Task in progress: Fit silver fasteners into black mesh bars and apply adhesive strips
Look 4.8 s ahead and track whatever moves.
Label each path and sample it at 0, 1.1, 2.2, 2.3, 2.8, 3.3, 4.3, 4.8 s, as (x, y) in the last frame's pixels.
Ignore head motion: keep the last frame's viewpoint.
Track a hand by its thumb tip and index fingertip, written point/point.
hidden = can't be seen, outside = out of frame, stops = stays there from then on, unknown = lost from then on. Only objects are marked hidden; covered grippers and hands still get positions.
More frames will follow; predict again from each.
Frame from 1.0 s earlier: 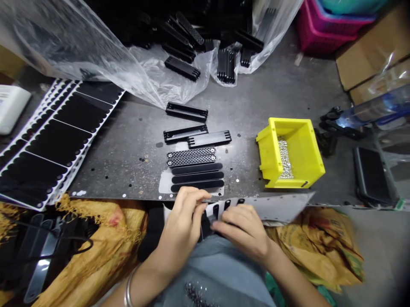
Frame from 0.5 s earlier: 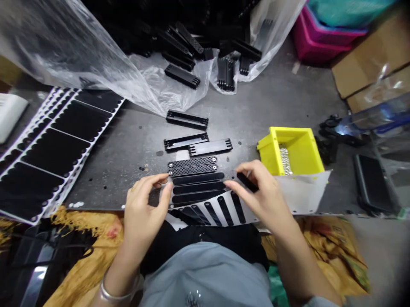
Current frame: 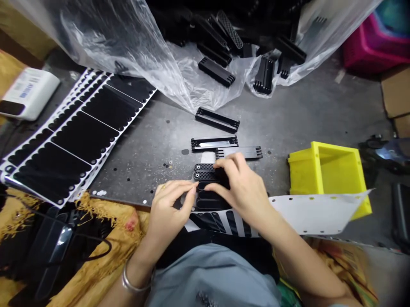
white backing sheet with black strips: (269, 217) (269, 217) (258, 225) (248, 231) (240, 235) stops
bunch of black mesh bars: (211, 186) (211, 186) (211, 186) (211, 186) (211, 186) (211, 186) (268, 190) (221, 184)
black adhesive strip: (208, 184) (215, 175) (214, 175) (214, 175) (214, 175) (214, 175) hidden hidden
black adhesive strip: hidden hidden (243, 270) (283, 284) (207, 168) (216, 167) hidden hidden
left hand: (193, 189)/(199, 189) (193, 172)/(192, 178) (203, 218)/(208, 221) (198, 220)/(202, 218) (190, 163)/(197, 164) (195, 164)/(196, 169) (251, 235)/(235, 165) (219, 217)/(191, 160)
right hand: (211, 180)/(215, 167) (241, 177)/(235, 176) outside/(260, 285) (284, 291)/(280, 264) (204, 172)/(200, 171) (233, 167)/(228, 165) (229, 229)/(263, 160) (242, 190)/(259, 158)

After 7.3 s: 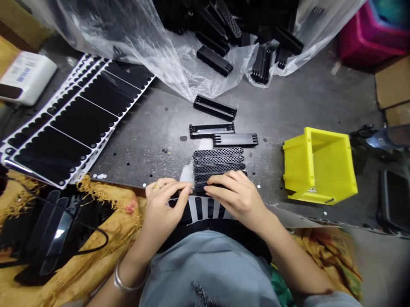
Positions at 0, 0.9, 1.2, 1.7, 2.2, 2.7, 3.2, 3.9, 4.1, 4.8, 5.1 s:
white backing sheet with black strips: (221, 211) (221, 211) (221, 211) (235, 235) (247, 207) (227, 213) (227, 213) (227, 213) (232, 225) (226, 193) (226, 212)
black adhesive strip: (208, 188) (217, 186) (222, 186) stops
black adhesive strip: (224, 212) (224, 212) (224, 212) (228, 235) (249, 235) (209, 182) (205, 180) (221, 177) stops
black adhesive strip: (213, 210) (213, 210) (213, 210) (213, 210) (213, 210) (213, 210) (213, 210) (213, 210) (213, 210) (230, 194) (204, 170)
left hand: (187, 188)/(191, 188) (194, 185)/(192, 191) (213, 202)/(217, 197) (225, 207)/(228, 215) (215, 199)/(222, 193) (195, 190)/(202, 188) (195, 176)/(194, 182) (190, 204)/(197, 202) (211, 219)/(216, 210) (206, 197)/(210, 192) (190, 170)/(192, 169)
right hand: (213, 194)/(205, 191) (242, 186)/(237, 185) (261, 205)/(255, 202) (245, 228)/(235, 220) (282, 245)/(277, 240) (212, 185)/(208, 182) (211, 185)/(206, 181) (253, 204)/(252, 197) (271, 218)/(264, 216) (257, 200)/(253, 185) (206, 174)/(202, 173)

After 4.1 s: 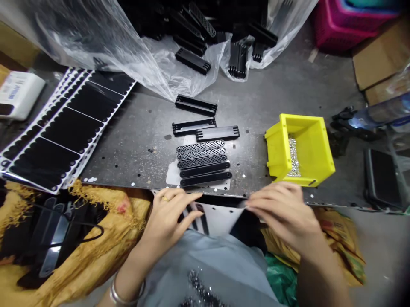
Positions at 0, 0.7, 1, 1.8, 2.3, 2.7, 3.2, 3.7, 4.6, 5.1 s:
white backing sheet with black strips: (221, 217) (212, 187) (212, 204) (212, 204) (211, 219) (228, 195) (211, 190) (211, 190) (239, 187) (219, 209)
black adhesive strip: (204, 220) (214, 186) (190, 167) (200, 165) stops
black adhesive strip: (180, 209) (180, 209) (180, 209) (180, 209) (203, 219) (241, 201) (187, 160) (187, 160) (195, 158) (195, 158)
black adhesive strip: hidden hidden hidden hidden hidden hidden (170, 195) (170, 195) (184, 201) (216, 151)
left hand: (196, 212)/(199, 202) (189, 191)/(193, 185) (172, 167)/(176, 166) (177, 166)/(176, 173) (196, 189)/(196, 191) (186, 180)/(188, 182) (173, 158)/(177, 159) (176, 157)/(177, 162) (179, 158)/(177, 157) (171, 166)/(170, 158)
right hand: (250, 203)/(244, 202) (232, 187)/(223, 172) (186, 169)/(184, 168) (219, 159)/(212, 158) (208, 192)/(198, 190) (236, 200)/(231, 197) (183, 160)/(182, 160) (184, 160)/(183, 160) (186, 184)/(181, 171) (217, 156)/(208, 147)

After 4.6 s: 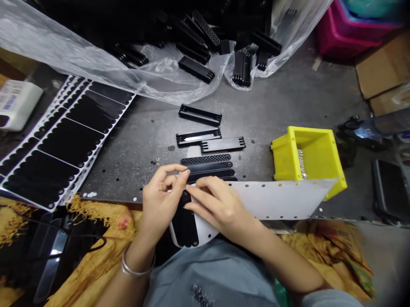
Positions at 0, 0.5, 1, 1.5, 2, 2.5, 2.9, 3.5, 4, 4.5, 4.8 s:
white backing sheet with black strips: (247, 200) (221, 226) stops
bunch of black mesh bars: (208, 171) (208, 171) (208, 171) (208, 171) (208, 171) (200, 176) (210, 175) (69, 241) hidden hidden hidden
black mesh bar: (223, 144) (223, 144) (223, 144) (223, 144) (223, 144) (223, 144) (223, 144) (223, 144) (220, 157) (202, 185) (210, 186)
black mesh bar: (199, 136) (199, 136) (199, 136) (199, 136) (199, 136) (199, 136) (199, 136) (199, 136) (199, 136) (208, 171) (211, 177)
black adhesive strip: (192, 219) (226, 166) (195, 160) (191, 163) (202, 161) hidden hidden hidden hidden hidden hidden
left hand: (186, 173)/(183, 170) (178, 180)/(177, 172) (183, 162)/(186, 159) (180, 161)/(186, 162) (182, 161)/(185, 165) (200, 178)/(191, 143) (208, 201)/(190, 155) (79, 257)/(49, 235) (167, 195)/(175, 175) (181, 174)/(192, 168) (199, 188)/(205, 162)
right hand: (195, 202)/(189, 189) (227, 173)/(218, 164) (204, 161)/(192, 157) (193, 164)/(185, 166) (223, 157)/(217, 157) (194, 196)/(189, 164) (281, 182)/(258, 171) (224, 173)/(214, 166) (229, 162)/(221, 152) (223, 190)/(217, 187) (207, 130)/(206, 126)

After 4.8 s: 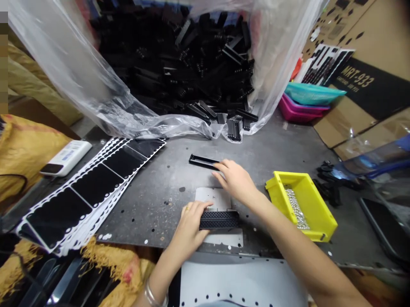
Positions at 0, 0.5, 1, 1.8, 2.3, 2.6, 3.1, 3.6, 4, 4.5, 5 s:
black mesh bar: (219, 225) (219, 224) (219, 225) (217, 225) (221, 223) (223, 223) (224, 224) (226, 222) (232, 222) (229, 225) (226, 224)
black mesh bar: (219, 216) (219, 215) (218, 216) (216, 217) (220, 216) (220, 216) (224, 215) (224, 214) (230, 212) (227, 215) (224, 215)
black mesh bar: (205, 162) (217, 206) (216, 207) (213, 209) (219, 207) (218, 208) (222, 207) (223, 206) (230, 203) (227, 205) (224, 206)
black mesh bar: (231, 129) (231, 129) (222, 171) (213, 201) (218, 199) (216, 201) (221, 199) (222, 197) (231, 195) (229, 197) (225, 197)
black mesh bar: (237, 130) (237, 130) (228, 166) (216, 186) (224, 182) (225, 233) (225, 232) (228, 230) (236, 231) (233, 234) (229, 232)
yellow plastic bin: (301, 206) (301, 206) (301, 206) (301, 206) (301, 206) (301, 206) (301, 206) (293, 198) (303, 187) (298, 202) (298, 201)
left hand: (208, 228)/(213, 202) (205, 225)/(209, 198) (211, 228)/(202, 193) (197, 198)/(200, 200) (215, 229)/(203, 186) (209, 241)/(214, 223) (221, 235)/(218, 197) (222, 228)/(214, 192) (230, 227)/(217, 187) (224, 228)/(211, 189) (223, 234)/(207, 192)
right hand: (214, 174)/(212, 171) (220, 152)/(224, 145) (232, 177)/(223, 166) (229, 191)/(222, 189) (236, 189)/(235, 187) (250, 242)/(248, 239) (294, 196)/(284, 193) (292, 203)/(289, 195) (322, 192)/(306, 184) (308, 199)/(306, 183) (285, 188)/(278, 189)

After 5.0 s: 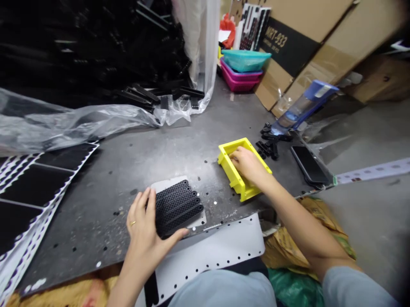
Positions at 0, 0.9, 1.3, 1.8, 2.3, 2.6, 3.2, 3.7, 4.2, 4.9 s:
black mesh bar: (180, 214) (172, 217) stops
black mesh bar: (172, 189) (162, 193) stops
black mesh bar: (183, 222) (174, 225) stops
left hand: (184, 223)/(153, 190) (165, 206)/(170, 204) (147, 205)/(149, 202) (149, 216)/(151, 203) (166, 209)/(171, 204) (148, 214)/(154, 207) (150, 227)/(152, 210) (147, 232)/(151, 210) (145, 224)/(153, 209) (170, 218)/(174, 212)
right hand: (236, 159)/(231, 161) (182, 206)/(174, 204) (181, 201)/(178, 199) (179, 201)/(183, 203) (189, 193)/(186, 187) (180, 195)/(182, 196) (194, 201)/(193, 197) (196, 208)/(182, 206) (197, 197)/(197, 198) (186, 205)/(188, 203)

